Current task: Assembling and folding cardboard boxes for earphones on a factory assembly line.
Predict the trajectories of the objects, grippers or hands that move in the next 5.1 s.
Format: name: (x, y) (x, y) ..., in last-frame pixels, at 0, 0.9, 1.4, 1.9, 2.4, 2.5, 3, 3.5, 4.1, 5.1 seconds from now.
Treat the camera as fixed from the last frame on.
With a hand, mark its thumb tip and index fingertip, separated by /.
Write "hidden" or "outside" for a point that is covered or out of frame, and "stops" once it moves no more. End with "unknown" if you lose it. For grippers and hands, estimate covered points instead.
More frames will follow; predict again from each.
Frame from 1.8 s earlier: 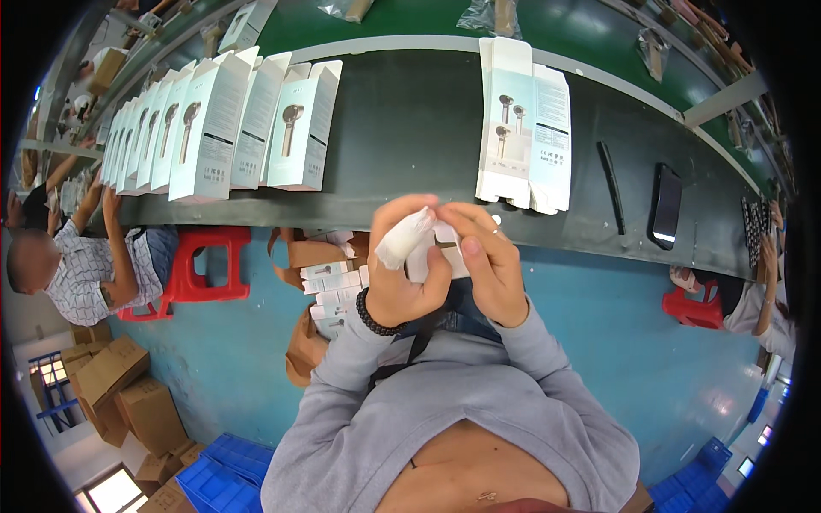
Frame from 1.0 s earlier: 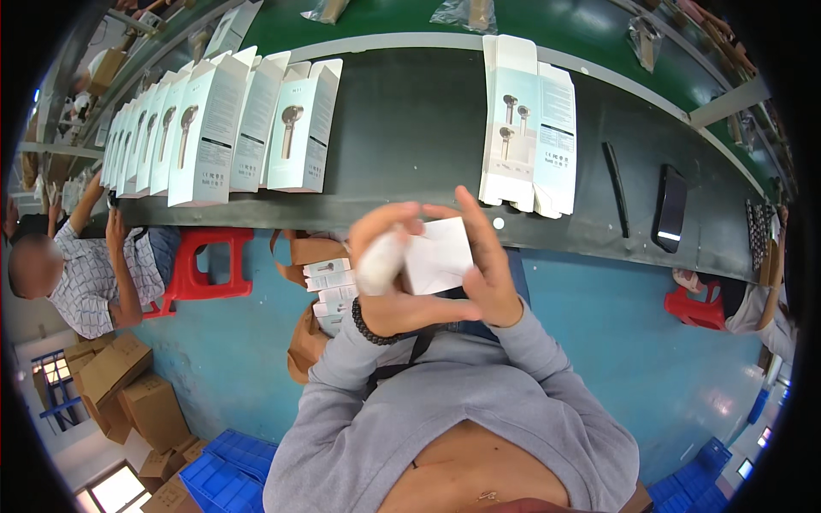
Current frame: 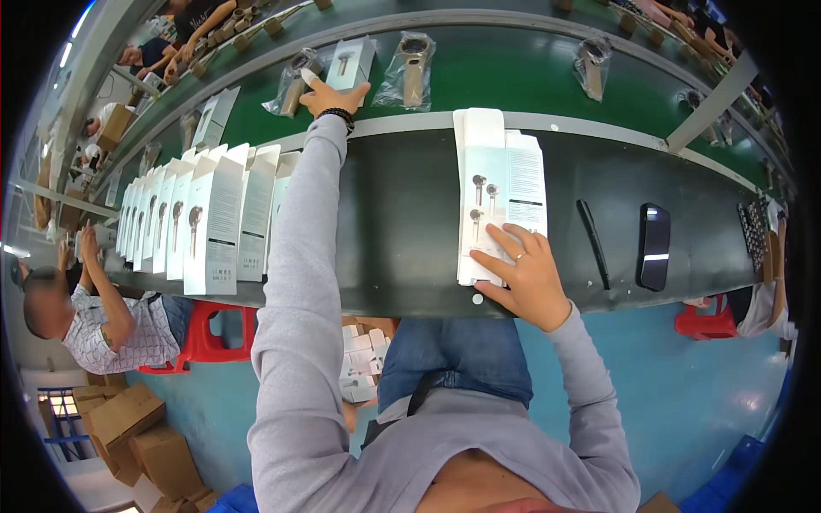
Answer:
white and mint cardboard box: (349, 64) (315, 116) stops
white and mint cardboard box: (502, 199) (436, 326) (446, 349) (466, 370) (502, 341) (505, 343) (485, 342) (464, 330) (358, 69) (362, 119)
white and mint cardboard box: hidden (524, 211) (524, 211) (524, 211) (524, 211) (524, 211) (524, 211) (524, 211) (528, 197) (495, 280)
left hand: (367, 84)/(306, 75) (457, 345)/(495, 323) (430, 340)/(430, 309) (470, 411)/(455, 347) (494, 336)/(476, 304) (488, 330)/(468, 299) (508, 363)/(489, 336) (482, 365)/(447, 275) (362, 88)/(309, 83) (494, 293)/(527, 293)
right hand: (485, 285)/(478, 256) (546, 324)/(547, 314) (463, 398)/(492, 303) (454, 378)/(477, 290) (523, 328)/(508, 287) (526, 328)/(512, 292) (476, 322)/(465, 293) (447, 364)/(460, 276) (504, 279)/(498, 250) (599, 289)/(582, 282)

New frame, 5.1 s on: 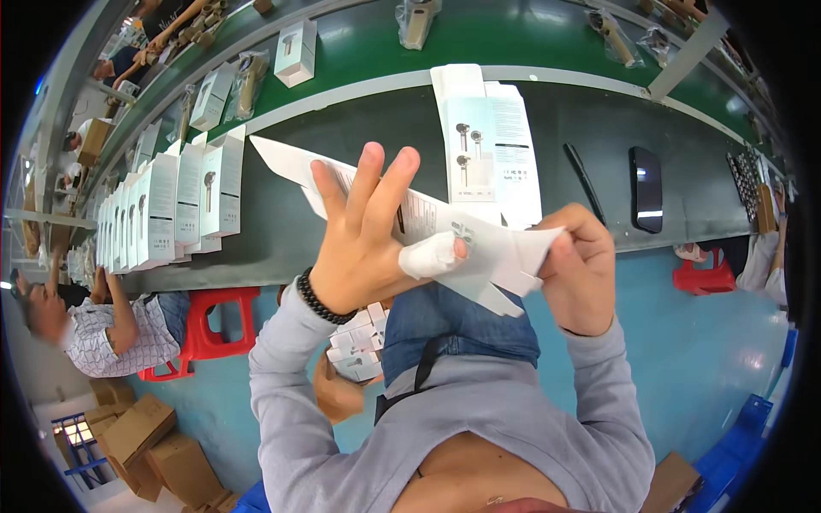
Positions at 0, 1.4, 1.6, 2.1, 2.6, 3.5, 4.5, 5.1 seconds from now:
white and mint cardboard box: (430, 231) (441, 297) (443, 304) (420, 312) (383, 310) (348, 35) (280, 67) (280, 67)
white and mint cardboard box: (488, 147) (488, 147) (488, 147) (488, 147) (488, 147) (487, 141) (484, 145) (458, 226)
left hand: (447, 252)/(478, 246) (464, 334)/(460, 263) (451, 304)/(401, 245) (469, 345)/(372, 290) (458, 368)/(323, 293) (354, 45)/(295, 46) (395, 163)/(346, 124) (475, 261)/(511, 240)
right hand: (572, 234)/(548, 227) (452, 333)/(462, 241) (479, 303)/(468, 247) (438, 290)/(417, 268) (414, 324)/(425, 229) (470, 241)/(462, 207) (466, 225)/(473, 207) (609, 228)/(588, 220)

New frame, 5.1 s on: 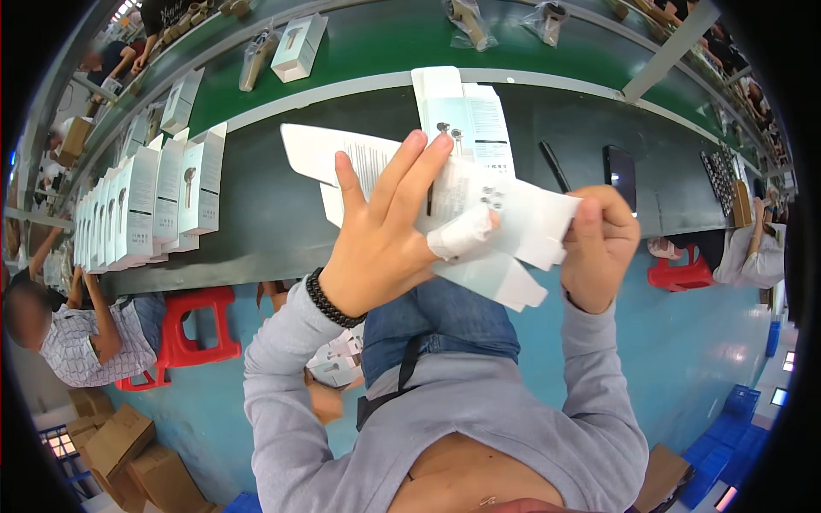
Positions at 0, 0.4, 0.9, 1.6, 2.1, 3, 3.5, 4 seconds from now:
white and mint cardboard box: (443, 212) (423, 257) (441, 251) (446, 258) (442, 272) (416, 277) (273, 85) (381, 7)
left hand: (457, 250)/(494, 224) (408, 273)/(413, 214) (439, 356)/(411, 231) (437, 339)/(421, 256) (431, 277)/(388, 228) (459, 346)/(377, 252) (222, 127)/(149, 68) (394, 24)/(344, 2)
right hand: (587, 210)/(567, 205) (512, 231)/(509, 217) (482, 251)/(455, 198) (427, 319)/(442, 217) (450, 273)/(453, 232) (417, 310)/(422, 224) (452, 244)/(455, 182) (448, 234)/(442, 205)

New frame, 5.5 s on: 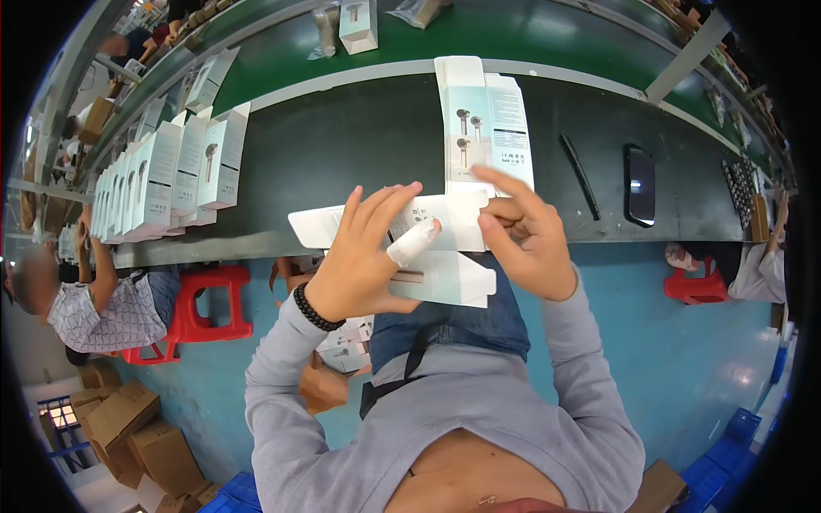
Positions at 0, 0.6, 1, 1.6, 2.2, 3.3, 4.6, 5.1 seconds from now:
white and mint cardboard box: (410, 244) (435, 250) (439, 242) (449, 203) (417, 191) (408, 207) (388, 225) (253, 157)
left hand: (412, 296)/(445, 231) (424, 303)/(462, 235) (436, 294)/(472, 226) (444, 234)/(387, 166) (453, 272)/(378, 180) (428, 228)/(363, 161) (426, 355)/(369, 202) (269, 199)/(283, 92)
right hand: (490, 220)/(471, 187) (482, 247)/(469, 212) (479, 232)/(466, 202) (441, 252)/(443, 213) (451, 275)/(461, 173) (444, 215)/(452, 183) (422, 324)/(428, 184) (459, 227)/(450, 181)

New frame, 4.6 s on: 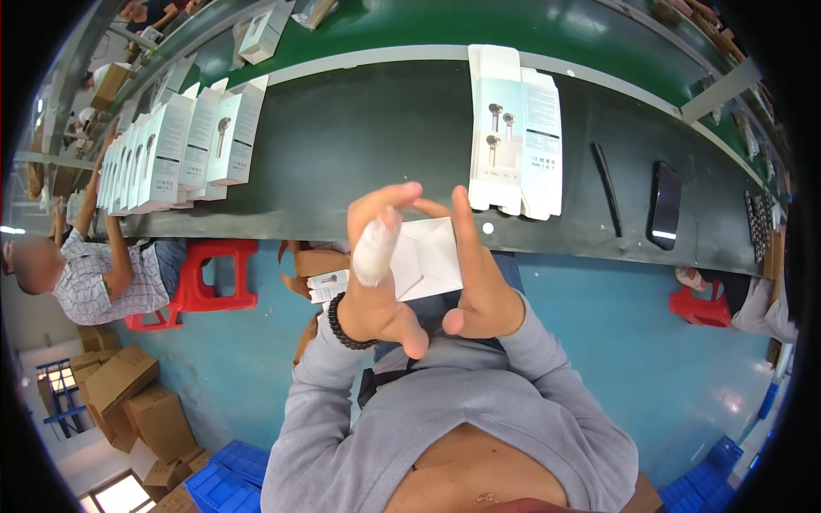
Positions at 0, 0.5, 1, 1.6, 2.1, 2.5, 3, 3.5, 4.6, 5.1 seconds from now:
white and mint cardboard box: (425, 258) (266, 150) outside (320, 13) stops
white and mint cardboard box: (514, 133) (514, 133) (517, 128) (528, 162) (416, 236) (465, 218) (470, 243) (470, 260) (409, 266) (342, 271)
left hand: (439, 369)/(398, 212) (284, 192)/(305, 74) (365, 10)/outside (472, 209)/(513, 159) (419, 260)/(438, 203) (443, 252)/(447, 211) (471, 323)/(478, 241) (456, 263)/(436, 210) (418, 364)/(326, 216) (326, 302)/(277, 203)
right hand: (437, 336)/(457, 187) (480, 228)/(477, 181) (487, 219)/(481, 190) (622, 218)/(605, 202) (532, 206)/(532, 200) (448, 312)/(485, 199) (452, 299)/(490, 190) (504, 267)/(489, 221) (433, 314)/(442, 206) (417, 327)/(416, 206)

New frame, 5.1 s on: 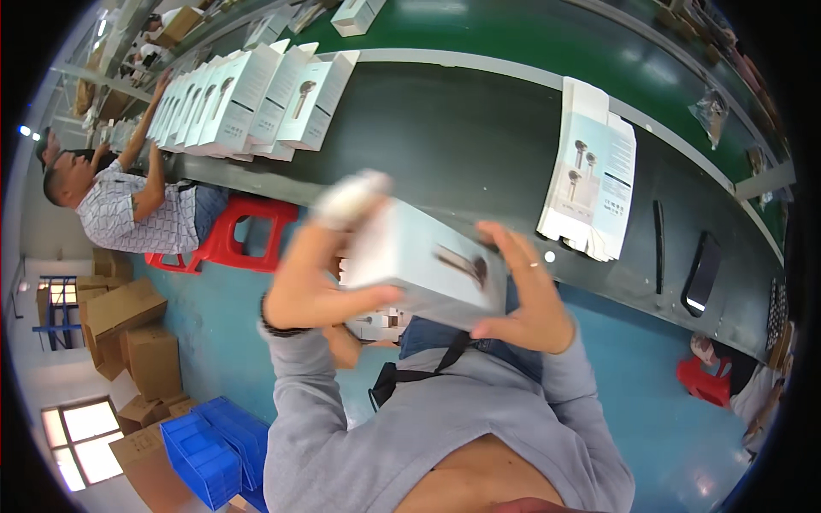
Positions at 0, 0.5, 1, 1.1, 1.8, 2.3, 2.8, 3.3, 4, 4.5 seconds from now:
white and mint cardboard box: (426, 265) (290, 93) stops
white and mint cardboard box: (589, 173) (590, 167) (599, 177) (535, 194) (487, 245) (490, 253) (533, 234) (531, 229) (511, 267) (515, 277)
left hand: (395, 292)/(369, 181) (294, 124)/(237, 126) (440, 208)/(377, 146) (489, 256)/(504, 221) (470, 294)/(515, 245) (472, 289)/(514, 230) (502, 294)/(493, 198) (524, 286)/(487, 190) (513, 274)/(508, 229) (537, 346)/(542, 281)
right hand: (469, 335)/(500, 220) (550, 254)/(550, 217) (610, 255)/(614, 234) (629, 283)/(624, 257) (570, 260)/(562, 212) (538, 268)/(548, 198) (526, 274)/(527, 238) (529, 295)/(562, 207) (543, 276)/(539, 226) (513, 271)/(501, 240)

